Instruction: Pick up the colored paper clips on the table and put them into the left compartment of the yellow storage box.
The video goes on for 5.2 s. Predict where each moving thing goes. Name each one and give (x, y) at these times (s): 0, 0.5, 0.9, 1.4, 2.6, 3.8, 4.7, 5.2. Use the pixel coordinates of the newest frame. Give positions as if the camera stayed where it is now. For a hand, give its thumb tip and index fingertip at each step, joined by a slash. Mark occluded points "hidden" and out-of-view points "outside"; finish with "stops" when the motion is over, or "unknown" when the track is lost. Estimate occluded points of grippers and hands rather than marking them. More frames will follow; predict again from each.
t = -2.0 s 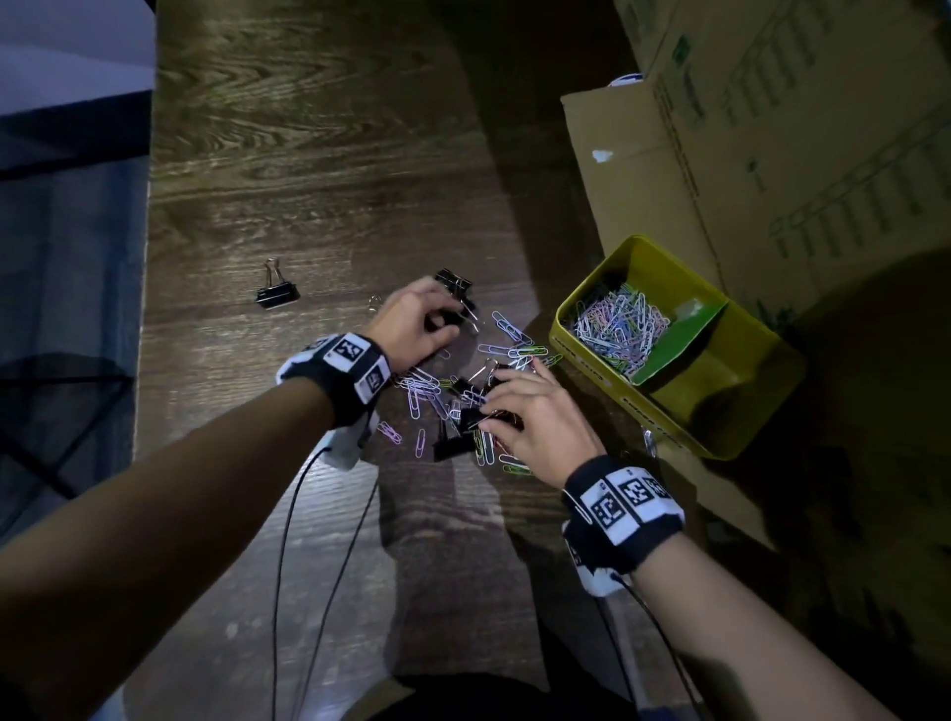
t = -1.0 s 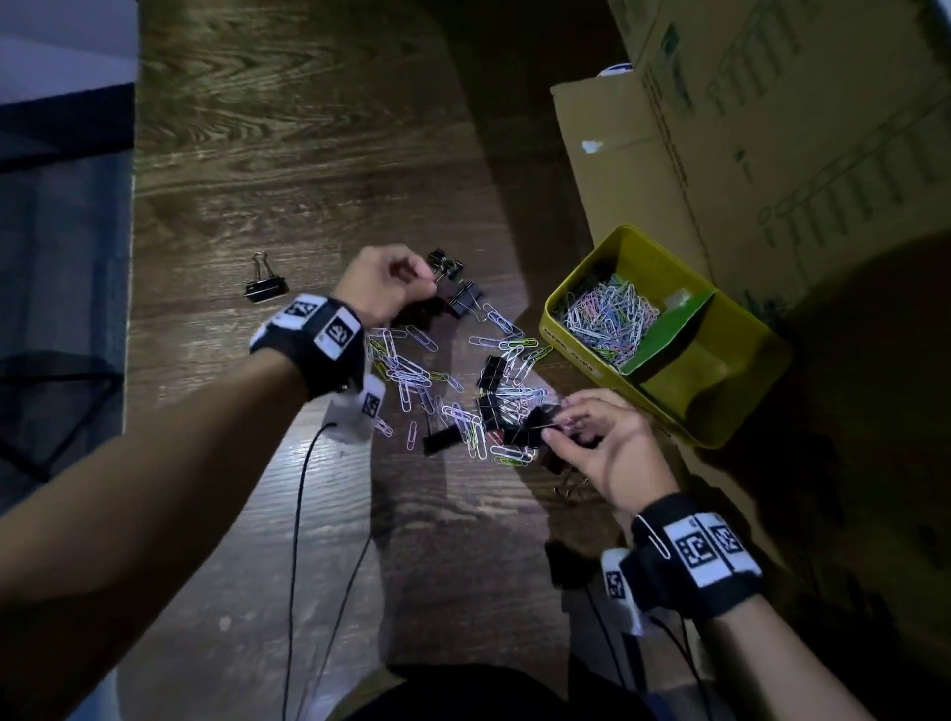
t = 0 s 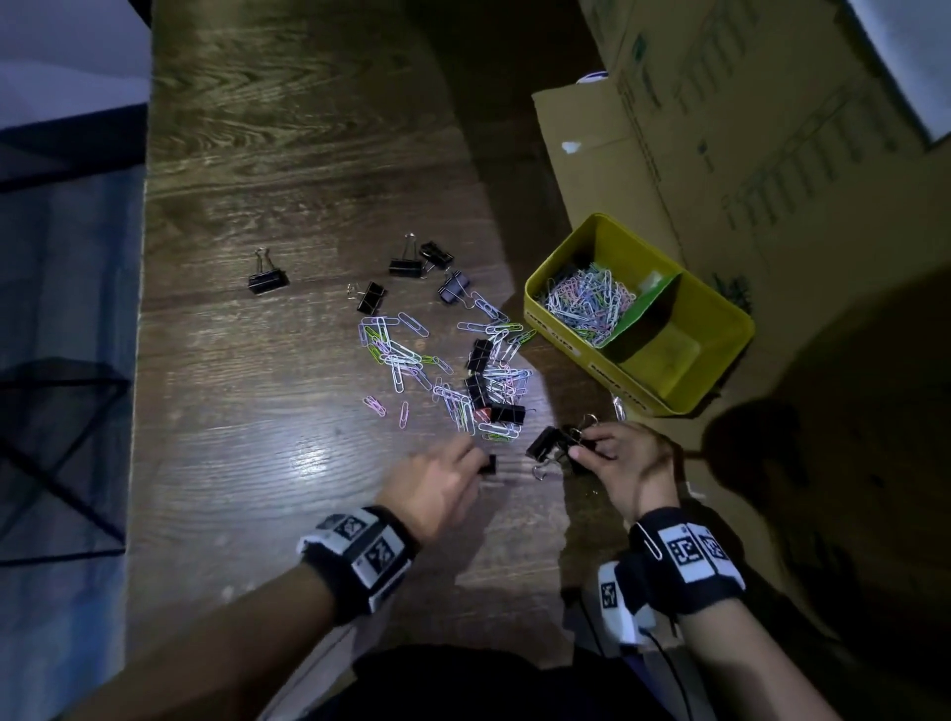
black binder clip: (484, 464) (548, 517) stops
black binder clip: (572, 442) (589, 454) hidden hidden hidden hidden hidden hidden
black binder clip: (507, 413) (507, 413) (508, 410) (552, 414) hidden hidden hidden (586, 423)
black binder clip: (478, 355) (478, 355) (476, 355) (462, 360) (445, 384) (365, 327) (303, 293) (303, 293)
black binder clip: (478, 391) (475, 389) (472, 388) (460, 393) (437, 407) (355, 349) (329, 313) (329, 313)
bunch of colored paper clips: (450, 378) (450, 378) (450, 378) (450, 378) (450, 378) (450, 378) (443, 385) (464, 416)
left hand: (478, 480)/(480, 467) (488, 414)/(504, 370) (477, 405)/(479, 383) (460, 402)/(450, 387) (434, 410)/(425, 402) (358, 325)/(350, 330) (429, 363)/(416, 321) (442, 398)/(456, 367)
right hand: (570, 453)/(580, 438) (574, 454)/(596, 420) (498, 418)/(503, 403) (554, 416)/(544, 411) (467, 384)/(467, 374) (459, 377)/(452, 362) (452, 362)/(482, 308) (489, 420)/(510, 368)

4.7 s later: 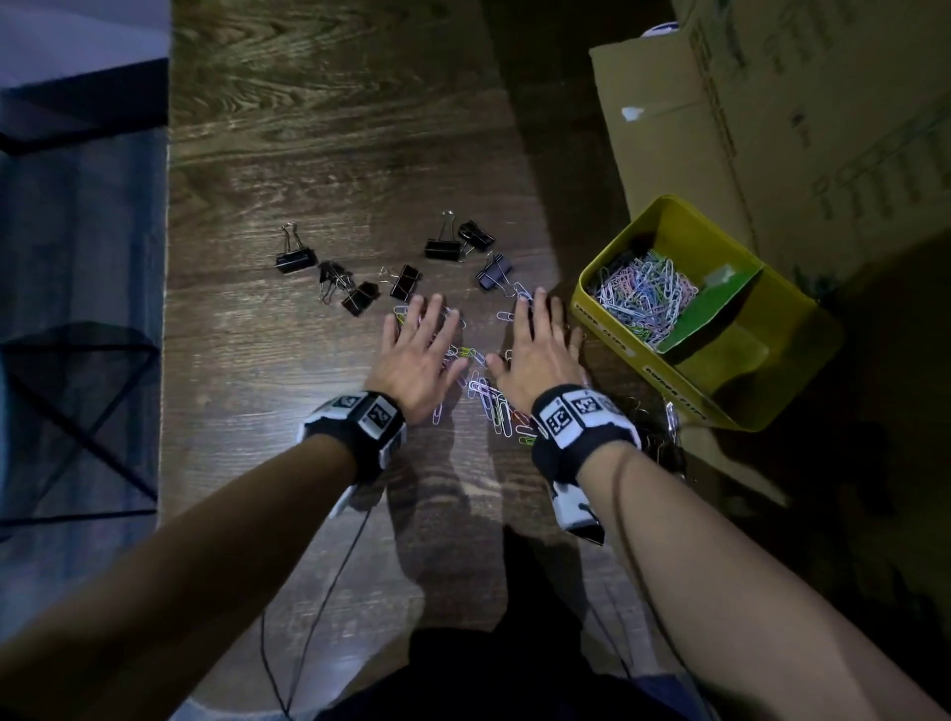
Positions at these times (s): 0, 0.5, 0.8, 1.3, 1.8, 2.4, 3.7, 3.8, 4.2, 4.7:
bunch of colored paper clips: (478, 379) (502, 415) (542, 433) (475, 439) (476, 471) (471, 479) (700, 277) (701, 270) (639, 301) hidden
left hand: (465, 356)/(453, 309) (480, 396)/(496, 363) (552, 427)/(578, 391) (459, 416)/(460, 364) (469, 478)/(443, 409) (456, 472)/(458, 444) (656, 274)/(656, 266) (648, 285)/(652, 274) (534, 302)/(554, 301) (474, 443)/(527, 413)
right hand: (490, 356)/(525, 297) (529, 421)/(553, 366) (562, 456)/(587, 399) (479, 463)/(527, 409) (473, 508)/(537, 411) (485, 484)/(486, 457) (740, 250)/(755, 237) (733, 226)/(753, 214) (650, 242)/(660, 232) (538, 385)/(529, 368)

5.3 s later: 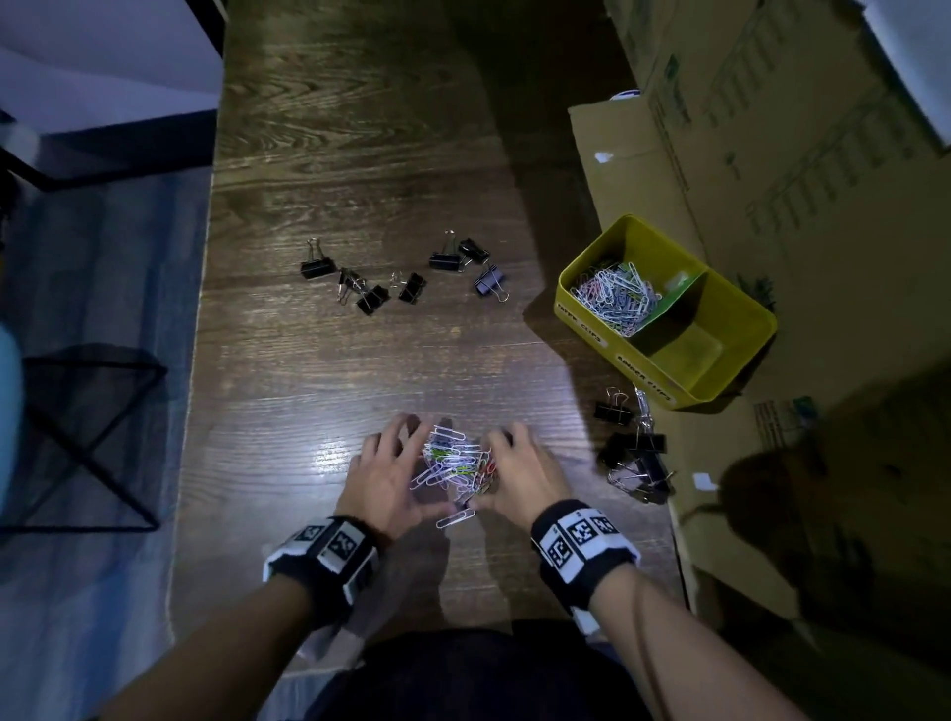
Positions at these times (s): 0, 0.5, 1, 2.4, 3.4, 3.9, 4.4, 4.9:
bunch of colored paper clips: (455, 464) (454, 476) (456, 464) (662, 254) hidden hidden hidden hidden
bunch of colored paper clips: hidden hidden hidden (476, 429) (464, 475) (438, 464) (438, 475) (449, 468)
left hand: (459, 512)/(433, 418) (445, 494)/(452, 450) (446, 466)/(445, 452) (619, 274)/(618, 267) (454, 478)/(472, 442) (444, 500)/(445, 415) (441, 482)/(447, 457) (433, 466)/(429, 462)
right hand: (468, 502)/(486, 448) (469, 495)/(469, 454) (475, 461)/(470, 452) (684, 243)/(701, 223) (493, 496)/(494, 494) (455, 501)/(474, 456) (473, 480)/(462, 464) (468, 468)/(468, 466)

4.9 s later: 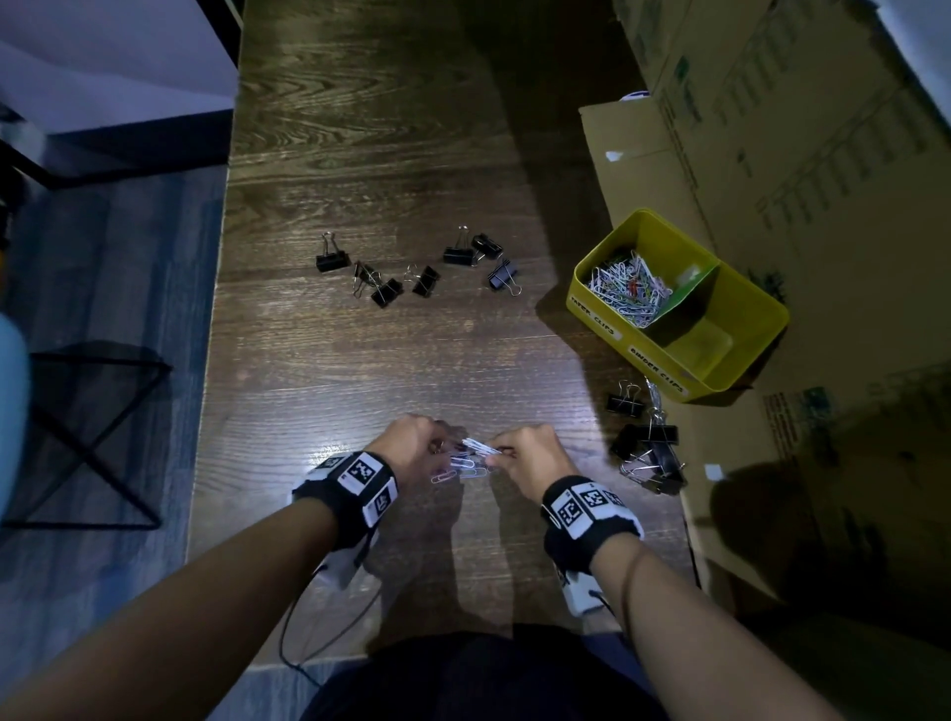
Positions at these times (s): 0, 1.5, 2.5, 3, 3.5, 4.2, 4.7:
bunch of colored paper clips: (471, 452) (667, 243) hidden hidden hidden hidden hidden
small bunch of paper clips: hidden (475, 449) (463, 457) (458, 464) (452, 450) (587, 223) (634, 257)
small bunch of paper clips: hidden (489, 460) hidden hidden (474, 452) (670, 250) (654, 252)
left hand: (447, 456)/(443, 453) (593, 251)/(614, 249) (466, 467)/(468, 463) (458, 466)/(466, 440) (449, 454)/(453, 450) (569, 247)/(579, 244) (616, 262)/(622, 257)
right hand: (482, 458)/(483, 456) (631, 260)/(639, 262) (483, 480)/(471, 461) (500, 472)/(480, 454) (490, 458)/(491, 456) (654, 272)/(651, 260) (650, 250)/(649, 236)

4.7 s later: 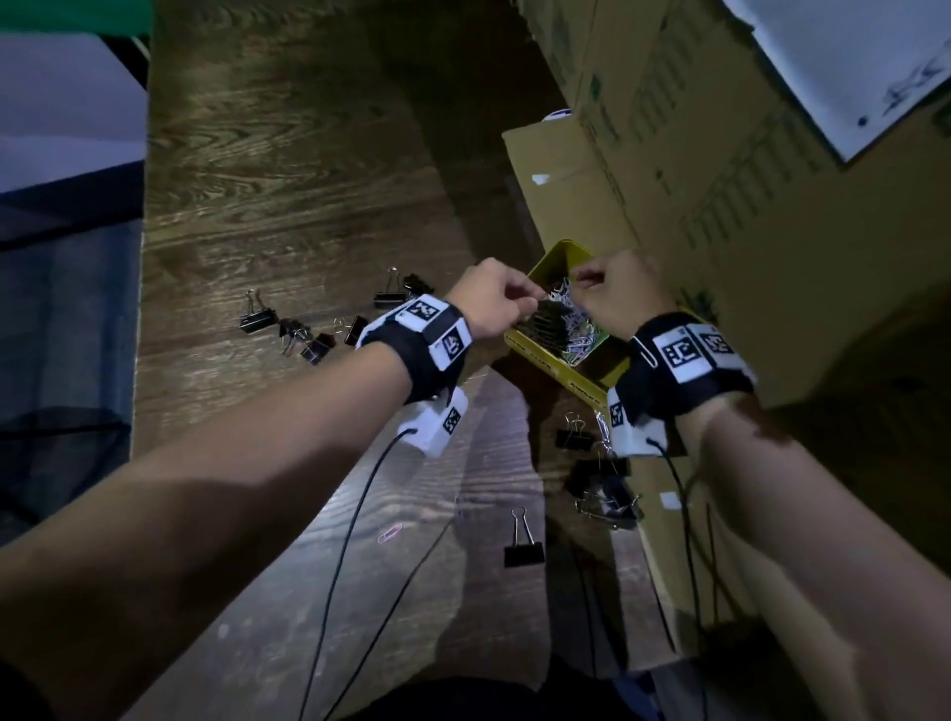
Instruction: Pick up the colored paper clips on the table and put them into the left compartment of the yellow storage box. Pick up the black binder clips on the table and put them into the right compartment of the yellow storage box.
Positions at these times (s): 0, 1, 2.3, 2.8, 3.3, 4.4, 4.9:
black binder clip: (257, 320) (257, 320) (257, 320) (257, 320) (257, 320) (257, 320) (278, 327)
black binder clip: (575, 440) (575, 440) (575, 440) (575, 440) hidden (405, 409) (405, 409)

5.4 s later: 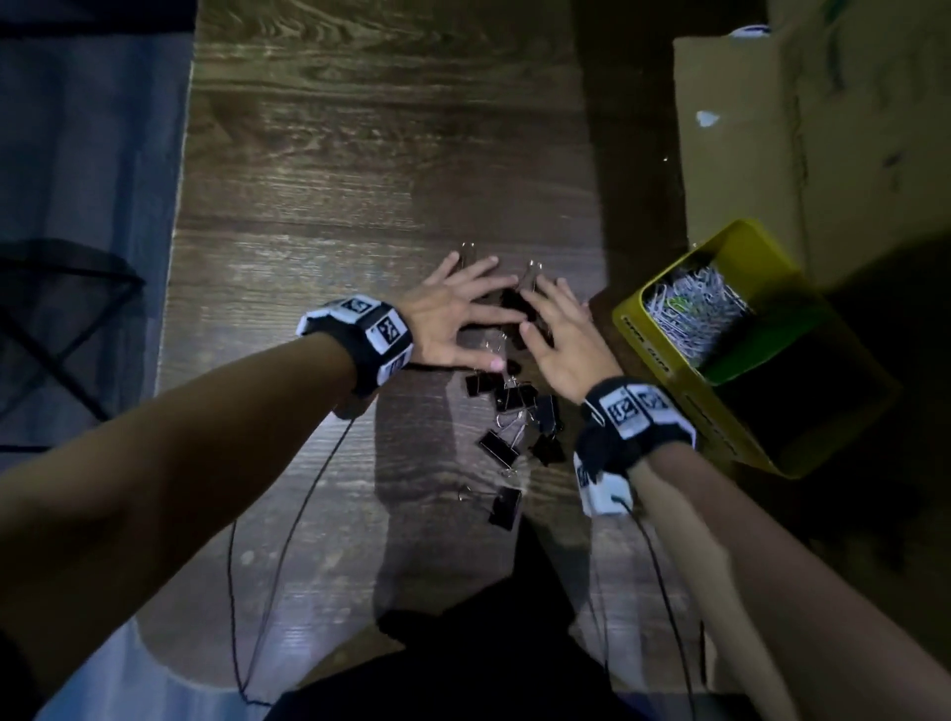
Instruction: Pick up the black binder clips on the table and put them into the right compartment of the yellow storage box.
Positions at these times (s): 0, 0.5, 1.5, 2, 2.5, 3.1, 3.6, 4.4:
black binder clip: (517, 302) (522, 355) (481, 407) (410, 394) (407, 444) (366, 421) (668, 386) hidden
black binder clip: hidden (542, 436) (526, 441) (551, 394) (482, 447) (506, 411) (858, 395) (762, 393)
left hand: (501, 365)/(526, 314) (492, 508)/(488, 417) (496, 424)/(495, 406) (392, 393)/(429, 329) (413, 467)/(433, 420) (380, 411)/(396, 409) (726, 357)/(742, 348) (600, 386)/(598, 388)
right hand: (525, 322)/(524, 285) (536, 464)/(548, 409) (512, 447)/(517, 424) (557, 414)/(558, 391) (481, 473)/(474, 428) (485, 429)/(487, 386) (882, 368)/(865, 362) (767, 419)/(844, 385)

